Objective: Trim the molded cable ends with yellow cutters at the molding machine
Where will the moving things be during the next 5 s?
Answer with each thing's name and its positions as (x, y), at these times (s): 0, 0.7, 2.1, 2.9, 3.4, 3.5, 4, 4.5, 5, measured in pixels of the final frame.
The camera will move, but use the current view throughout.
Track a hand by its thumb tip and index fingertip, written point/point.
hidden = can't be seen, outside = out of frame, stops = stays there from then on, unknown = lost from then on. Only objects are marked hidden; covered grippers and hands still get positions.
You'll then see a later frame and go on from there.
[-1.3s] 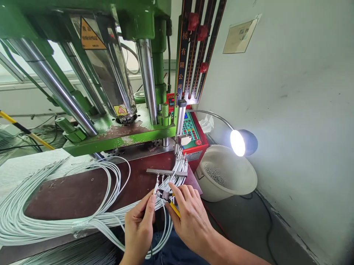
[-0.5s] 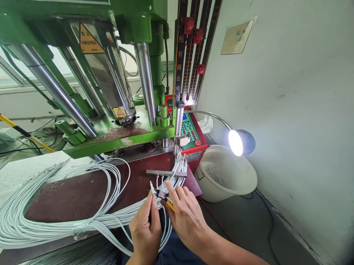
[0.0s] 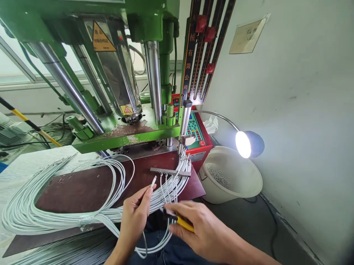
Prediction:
yellow-handled cutters: (180, 220) (177, 196) (175, 201) (173, 202) (172, 199) (172, 199) (173, 201) (171, 196) (193, 180)
right hand: (169, 224)/(164, 211) (181, 196)/(175, 188) (177, 201)/(172, 184) (172, 202)/(169, 191) (172, 199)/(170, 179) (172, 198)/(171, 179) (165, 206)/(167, 207) (172, 195)/(170, 176) (183, 182)/(178, 179)

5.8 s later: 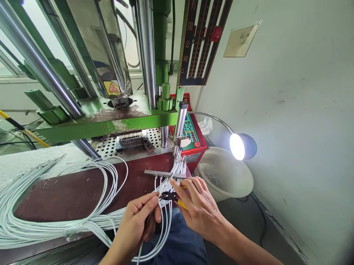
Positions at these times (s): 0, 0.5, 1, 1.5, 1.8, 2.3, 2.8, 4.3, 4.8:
yellow-handled cutters: (178, 199) (177, 202) (175, 201) (176, 200) (177, 200) (195, 198) (159, 167) (162, 170) (162, 170)
white cable with molded end: (158, 197) (160, 198) (160, 195) (159, 194) (161, 194) (153, 225) (144, 258) (129, 233) (129, 233)
white plastic molding runner: (131, 135) (131, 135) (131, 135) (131, 135) (131, 135) (131, 135) (131, 135) hidden (119, 145)
left hand: (162, 198)/(166, 203) (166, 202)/(162, 222) (163, 198)/(167, 201) (162, 197)/(165, 198) (165, 198)/(167, 195) unknown
right hand: (179, 200)/(170, 181) (175, 205)/(170, 196) (175, 203)/(171, 183) (168, 207)/(166, 212) (176, 200)/(171, 184) (184, 201)/(190, 207) (150, 171)/(150, 165) unknown

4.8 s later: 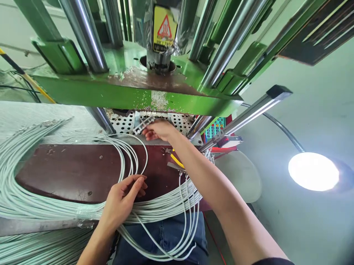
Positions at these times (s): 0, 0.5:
white plastic molding runner: (144, 126) (180, 157)
right hand: (142, 125)/(143, 129) (181, 159)/(174, 162)

